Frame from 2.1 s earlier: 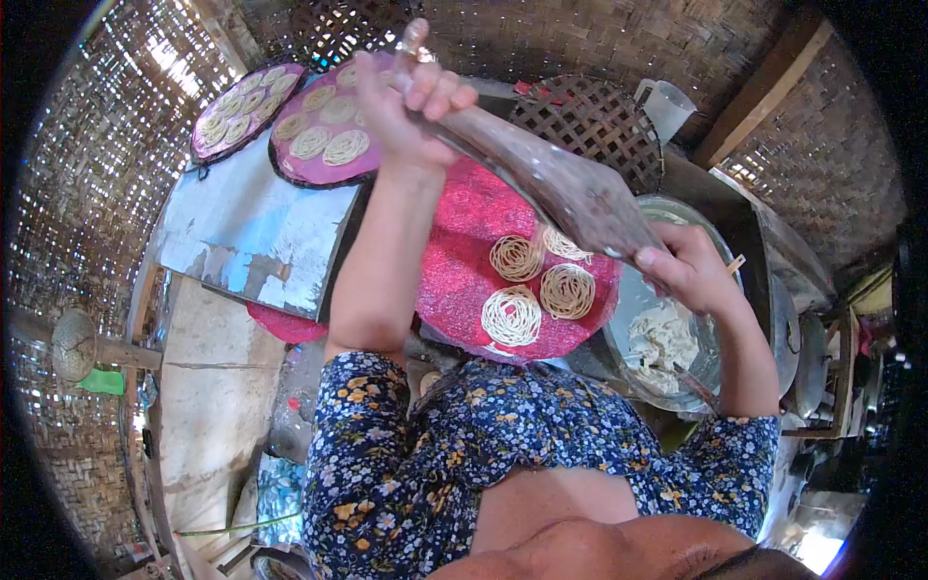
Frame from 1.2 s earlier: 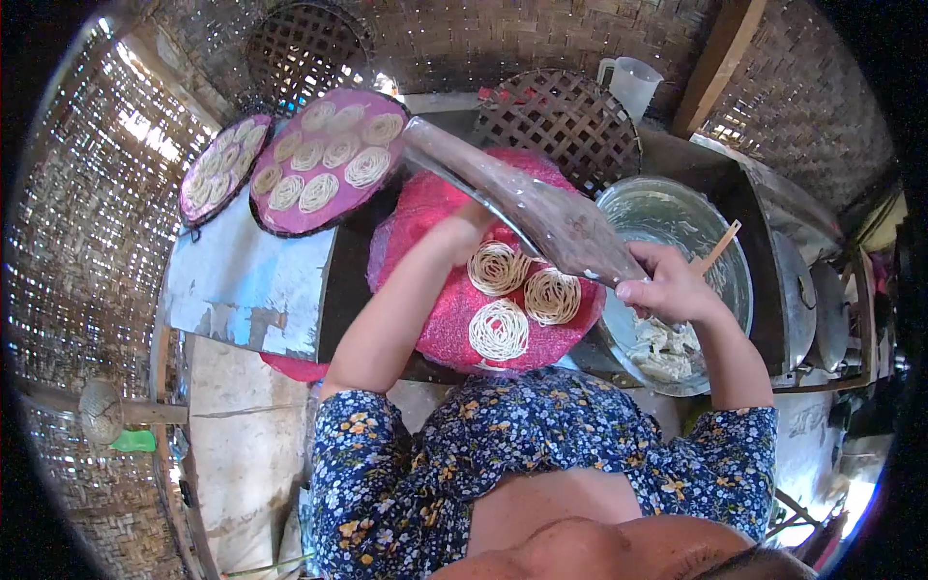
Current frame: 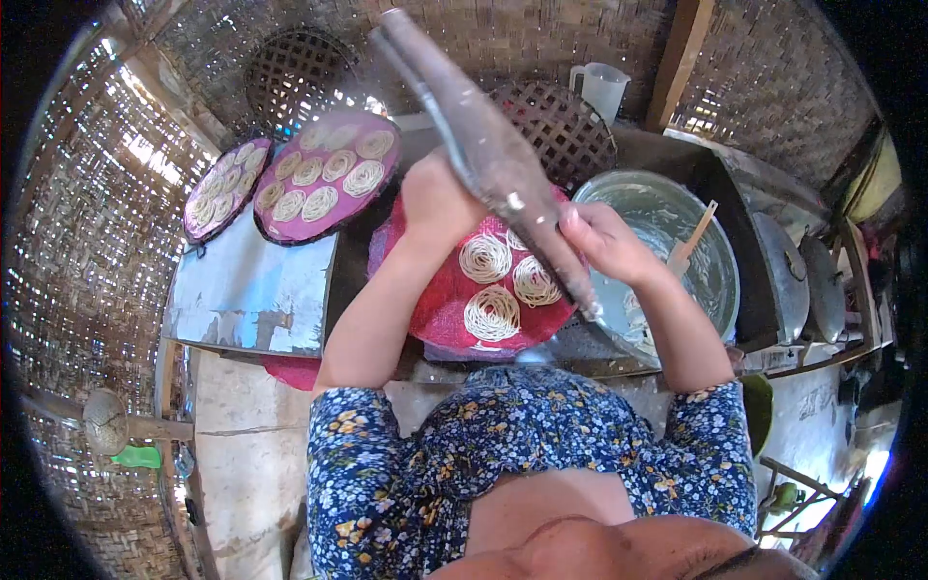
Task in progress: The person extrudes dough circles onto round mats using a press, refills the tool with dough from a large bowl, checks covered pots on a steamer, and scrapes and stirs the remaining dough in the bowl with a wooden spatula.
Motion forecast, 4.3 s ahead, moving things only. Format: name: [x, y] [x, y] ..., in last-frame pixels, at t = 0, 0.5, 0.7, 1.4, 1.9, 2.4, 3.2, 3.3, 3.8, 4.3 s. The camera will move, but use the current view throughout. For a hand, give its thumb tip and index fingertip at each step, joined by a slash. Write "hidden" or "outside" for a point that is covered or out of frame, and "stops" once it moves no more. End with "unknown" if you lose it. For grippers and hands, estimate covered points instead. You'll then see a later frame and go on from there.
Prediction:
wooden press plunger with white piston: [497, 162] [295, 371] [271, 392] [302, 392] [494, 270] [629, 302] [709, 288] [729, 258] [665, 216] [604, 294]
press base with metal barrel: [461, 167] [338, 382] [317, 401] [345, 398] [460, 273] [641, 224] [621, 248] [618, 260] [533, 193] [498, 248]
metal spatula with dark wooden handle: [706, 346] [706, 346] [706, 346] [706, 346] [706, 346] [706, 346] [706, 346] [706, 346] [698, 332] [692, 324]
left hand: [495, 176]/[470, 159] [305, 320]/[292, 324] [274, 349]/[259, 350] [311, 339]/[277, 337] [497, 289]/[477, 269] [606, 270]/[607, 260] [593, 264]/[596, 251] [594, 268]/[597, 254] [559, 200]/[569, 168] [523, 284]/[530, 228]
right hand: [553, 212]/[537, 220] [533, 219]/[538, 219] [537, 217]/[547, 218] [543, 214]/[537, 212] [678, 275]/[678, 264] [630, 297]/[644, 274] [750, 227]/[768, 209] [779, 216]/[798, 213] [676, 290]/[686, 271] [715, 330]/[719, 330]

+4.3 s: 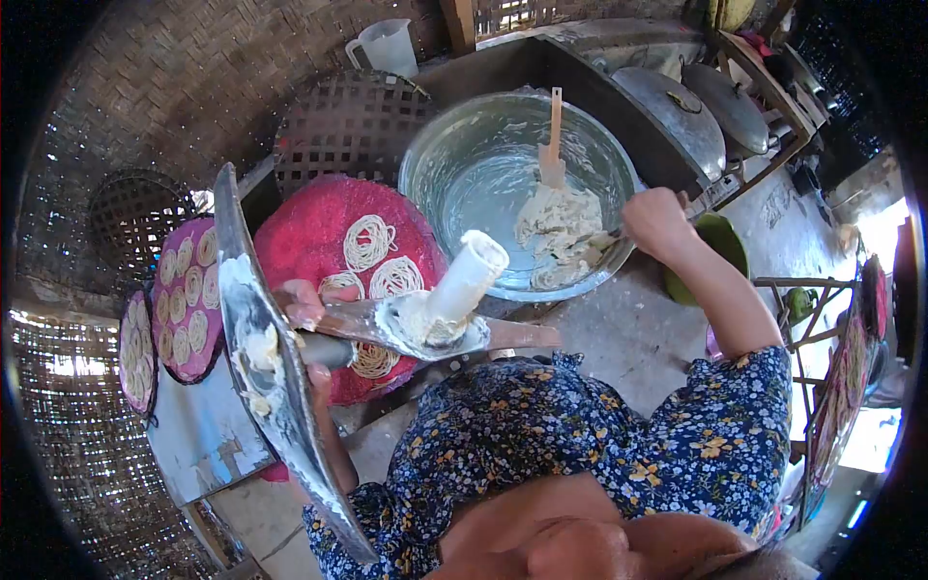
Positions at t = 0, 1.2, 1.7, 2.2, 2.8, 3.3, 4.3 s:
wooden press plunger with white piston: [432, 319] [470, 297] [488, 285] [482, 278] [444, 294] [485, 281] [484, 277]
press base with metal barrel: [268, 360] [413, 258] [424, 243] [416, 232] [370, 245] [424, 232] [405, 207]
metal spatula with dark wooden handle: [609, 238] [576, 205] [512, 241] [394, 291] [470, 286] [398, 277] [462, 222]
left hand: [316, 379]/[297, 304] [431, 273]/[412, 234] [449, 241]/[438, 219] [431, 243]/[424, 218] [387, 219]/[389, 202] [450, 243]/[431, 226] [435, 236]/[422, 208]
right hand: [640, 229]/[645, 226] [633, 214]/[617, 189] [499, 252]/[492, 235] [617, 150]/[592, 120] [672, 166]/[675, 120] [495, 220]/[499, 209] [522, 210]/[533, 189]

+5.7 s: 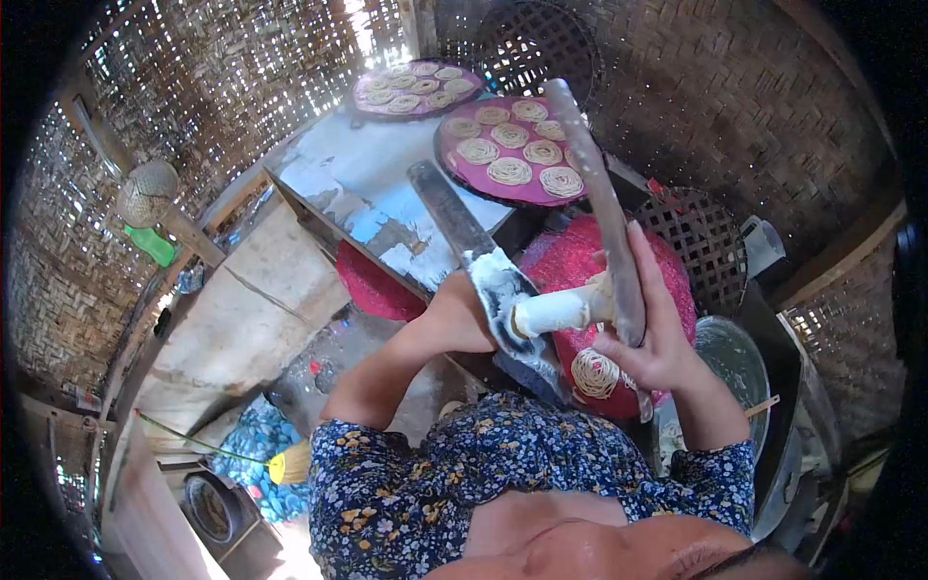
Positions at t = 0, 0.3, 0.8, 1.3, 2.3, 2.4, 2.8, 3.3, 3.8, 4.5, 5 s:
wooden press plunger with white piston: [606, 294] [583, 282] [648, 296] [629, 281] [632, 285] [629, 280] [634, 309] [630, 330] [679, 287] [650, 246] [614, 243]
press base with metal barrel: [505, 307] [539, 306] [576, 318] [580, 308] [587, 281] [581, 274] [593, 309] [583, 316] [638, 274] [603, 262] [579, 259]
left hand: [526, 341]/[535, 295] [556, 347]/[564, 276] [512, 184]/[568, 88] [503, 156]/[540, 153] [462, 142]/[502, 160] [455, 131]/[494, 147] [496, 171]/[532, 194] [589, 288]/[600, 301] [600, 310]/[587, 302] [492, 82]/[571, 76] [479, 132]/[524, 138]
right hand: [595, 340]/[631, 228] [579, 364]/[589, 287] [693, 396]/[598, 365] [677, 350]/[632, 341] [689, 395]/[673, 339] [680, 391]/[665, 333] [684, 416]/[667, 365] [682, 412]/[669, 351] [695, 386]/[683, 336] [690, 295]/[642, 302] [655, 299]/[641, 298]

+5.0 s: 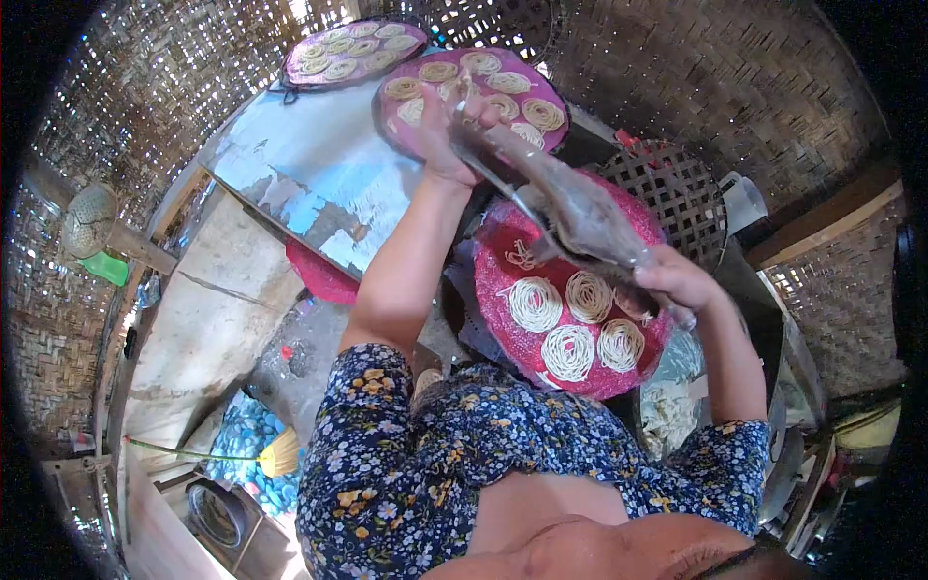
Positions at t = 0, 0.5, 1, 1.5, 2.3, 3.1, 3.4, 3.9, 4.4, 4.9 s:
wooden press plunger with white piston: [584, 212] [603, 212] [591, 225] [613, 223] [637, 191] [634, 211] [625, 221] [651, 215] [638, 192] [658, 228]
press base with metal barrel: [542, 232] [545, 207] [530, 208] [565, 205] [597, 178] [601, 230] [598, 239] [617, 228] [592, 173] [617, 205]
left hand: [413, 89]/[469, 92] [397, 68]/[465, 45] [373, 69]/[448, 47] [529, 125]/[562, 141] [551, 204]/[538, 203] [500, 56]/[566, 54] [537, 91]/[541, 113] [552, 73]/[562, 54] [536, 46]/[552, 21] [550, 79]/[608, 82]
right hand: [635, 277]/[617, 271] [654, 293]/[634, 267] [636, 306]/[619, 264] [653, 309]/[640, 267] [655, 272]/[647, 249] [669, 252]/[645, 275] [662, 258]/[651, 288] [684, 270]/[672, 267] [673, 254]/[667, 232] [688, 292]/[682, 289]

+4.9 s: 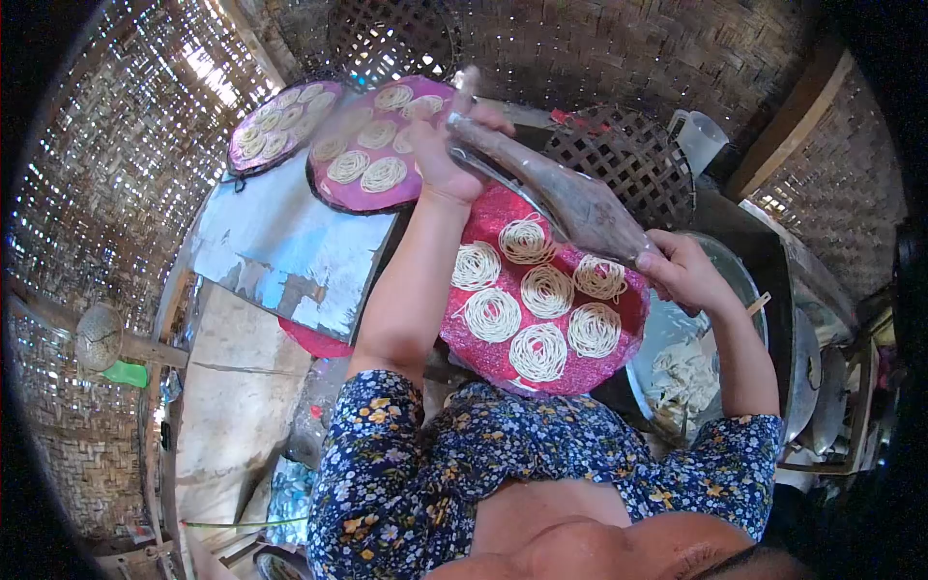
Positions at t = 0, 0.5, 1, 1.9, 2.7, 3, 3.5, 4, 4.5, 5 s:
wooden press plunger with white piston: [580, 206] [592, 189] [631, 164] [728, 170] [828, 241] [584, 170] [598, 342] [640, 342] [739, 276] [395, 184]
press base with metal barrel: [529, 199] [551, 190] [599, 170] [686, 178] [761, 250] [537, 168] [525, 291] [513, 294] [473, 289] [265, 255]
left hand: [423, 101]/[481, 79] [547, 192]/[558, 195] [538, 218]/[531, 211] [505, 160]/[530, 162] [611, 283]/[625, 203] [563, 202]/[553, 149] [497, 291]/[497, 268] [499, 306]/[489, 290] [485, 272]/[506, 252] [253, 254]/[258, 211]
right hand: [637, 261]/[638, 257] [640, 245]/[640, 248] [667, 216]/[662, 232] [748, 247]/[712, 251] [783, 370]/[743, 310] [610, 276]/[586, 252] [555, 329]/[544, 293] [672, 281]/[695, 208] [831, 301]/[839, 282] [669, 295]/[678, 280]

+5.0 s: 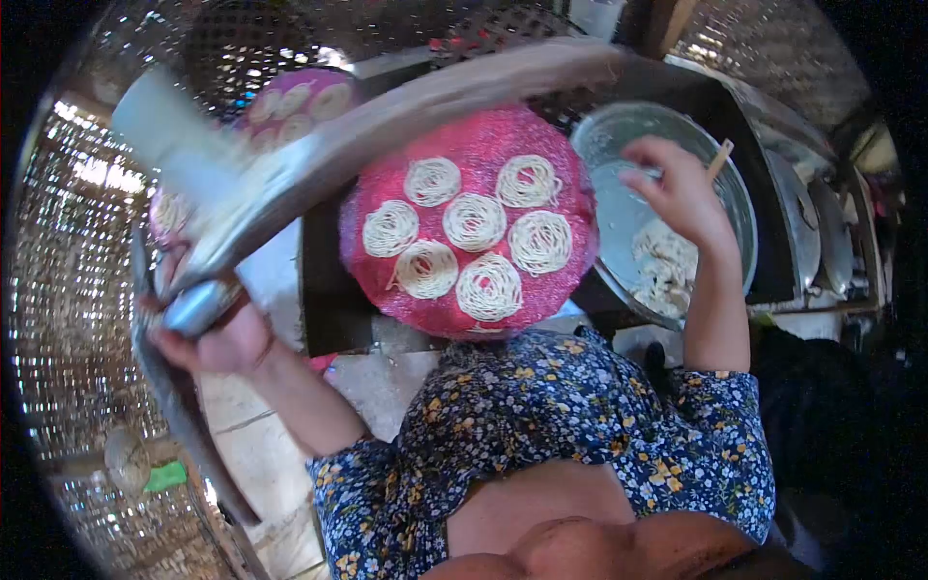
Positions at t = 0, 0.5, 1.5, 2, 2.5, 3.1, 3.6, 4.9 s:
wooden press plunger with white piston: [249, 196] [155, 350] [167, 334] [205, 371] [322, 379] [335, 384] [344, 387] [370, 387]
press base with metal barrel: [162, 336] [154, 422] [145, 409] [144, 451] [232, 360] [286, 326] [242, 339] [271, 324]
metal spatula with dark wooden handle: hidden [705, 283] [698, 259] [678, 241] [559, 169] [371, 219] [300, 230] [269, 267]
left hand: [152, 342]/[138, 301] [151, 440]/[138, 421] [144, 439]/[130, 405] [145, 459]/[129, 421] [250, 363]/[238, 327] [307, 336]/[281, 299] [291, 356]/[258, 326] [301, 341]/[282, 305]
right hand: [628, 177]/[633, 156] [716, 293]/[716, 289] [702, 270]/[699, 264] [684, 254]/[683, 251] [590, 219]/[545, 180] [299, 390]/[262, 370] [337, 232]/[315, 216] [304, 331]/[275, 323]

